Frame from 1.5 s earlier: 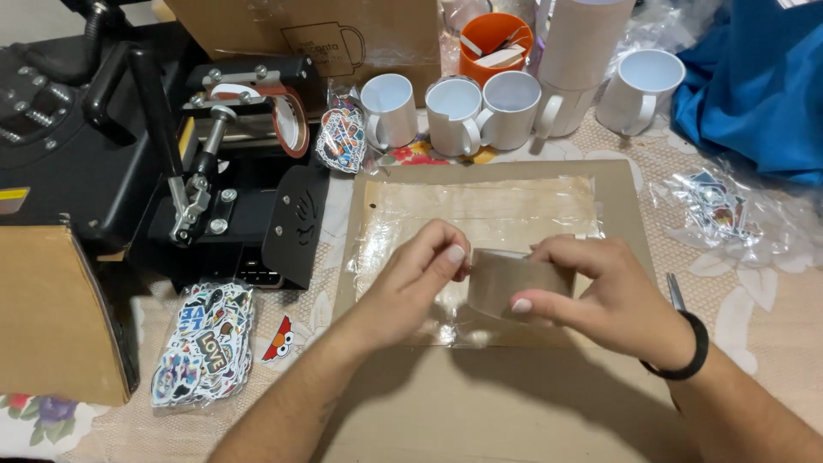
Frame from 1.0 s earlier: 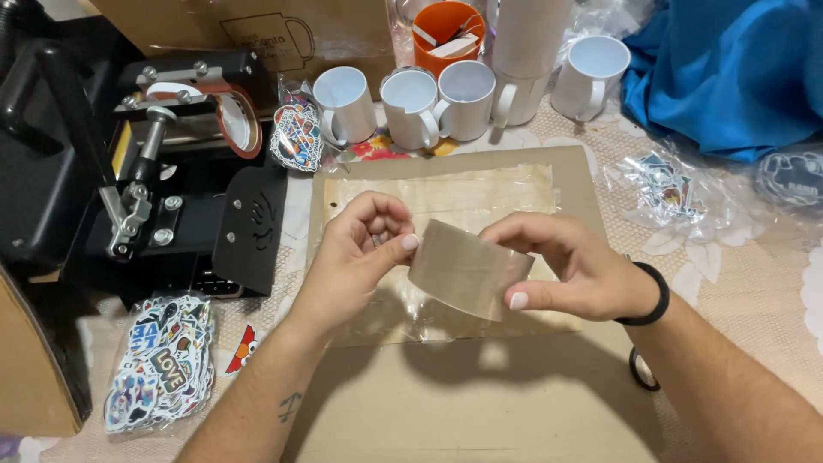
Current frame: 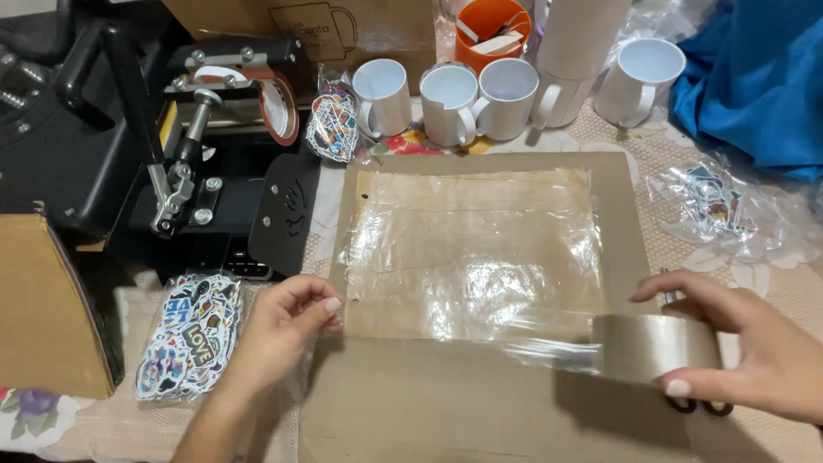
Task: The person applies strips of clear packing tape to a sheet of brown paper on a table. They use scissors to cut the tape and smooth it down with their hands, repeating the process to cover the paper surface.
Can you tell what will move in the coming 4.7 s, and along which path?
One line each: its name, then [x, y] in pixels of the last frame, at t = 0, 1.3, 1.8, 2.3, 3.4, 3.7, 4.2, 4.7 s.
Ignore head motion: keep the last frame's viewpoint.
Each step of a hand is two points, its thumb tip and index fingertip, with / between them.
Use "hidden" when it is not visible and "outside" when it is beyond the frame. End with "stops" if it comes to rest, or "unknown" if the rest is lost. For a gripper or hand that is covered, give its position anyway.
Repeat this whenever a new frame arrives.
roll of clear packing tape: [653, 347] [607, 319] [603, 315] [594, 312] hidden hidden [680, 295] [682, 280]
left hand: [344, 313]/[349, 311] [385, 296]/[369, 283] [384, 301]/[372, 282] [382, 309]/[380, 298] [556, 390]/[545, 301] [574, 366]/[586, 294] [629, 300]/[633, 256] [631, 284]/[648, 268]
right hand: [654, 383]/[634, 304] [612, 324]/[616, 313] [604, 315]/[600, 312] [600, 314]/[622, 313] [601, 311]/[621, 313] [597, 311]/[610, 303] [700, 358]/[726, 305] [687, 396]/[710, 351]

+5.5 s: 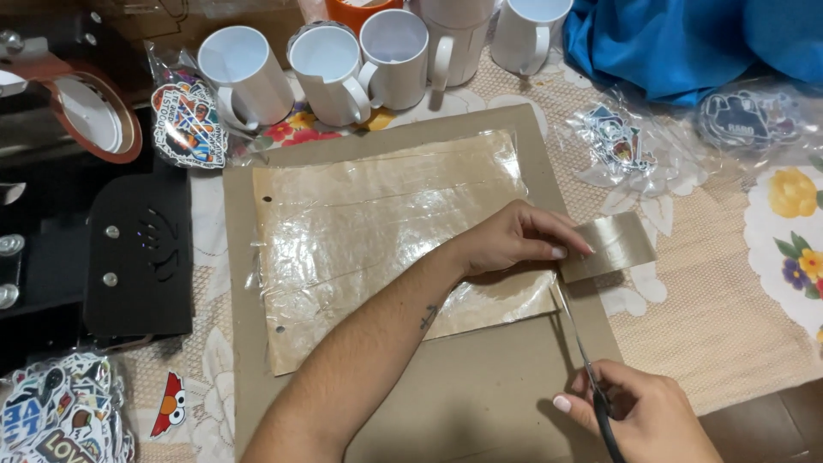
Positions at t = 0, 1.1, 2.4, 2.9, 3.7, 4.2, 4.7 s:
roll of clear packing tape: [606, 246] [618, 246] [619, 239] [593, 170] [309, 241] stops
black-handled scissors: [588, 370] [715, 286] [592, 323] [639, 287] stops
left hand: [566, 258]/[588, 251] [536, 266]/[588, 259] [534, 265]/[593, 252] [564, 219]/[599, 192] [418, 358]/[395, 285] [331, 385]/[259, 335] [392, 394]/[341, 333]
right hand: [557, 403]/[581, 409] [652, 297]/[695, 285] [567, 340]/[577, 348] [642, 329]/[650, 288] [444, 348]/[448, 275] [500, 333]/[537, 249] [407, 368]/[390, 321]

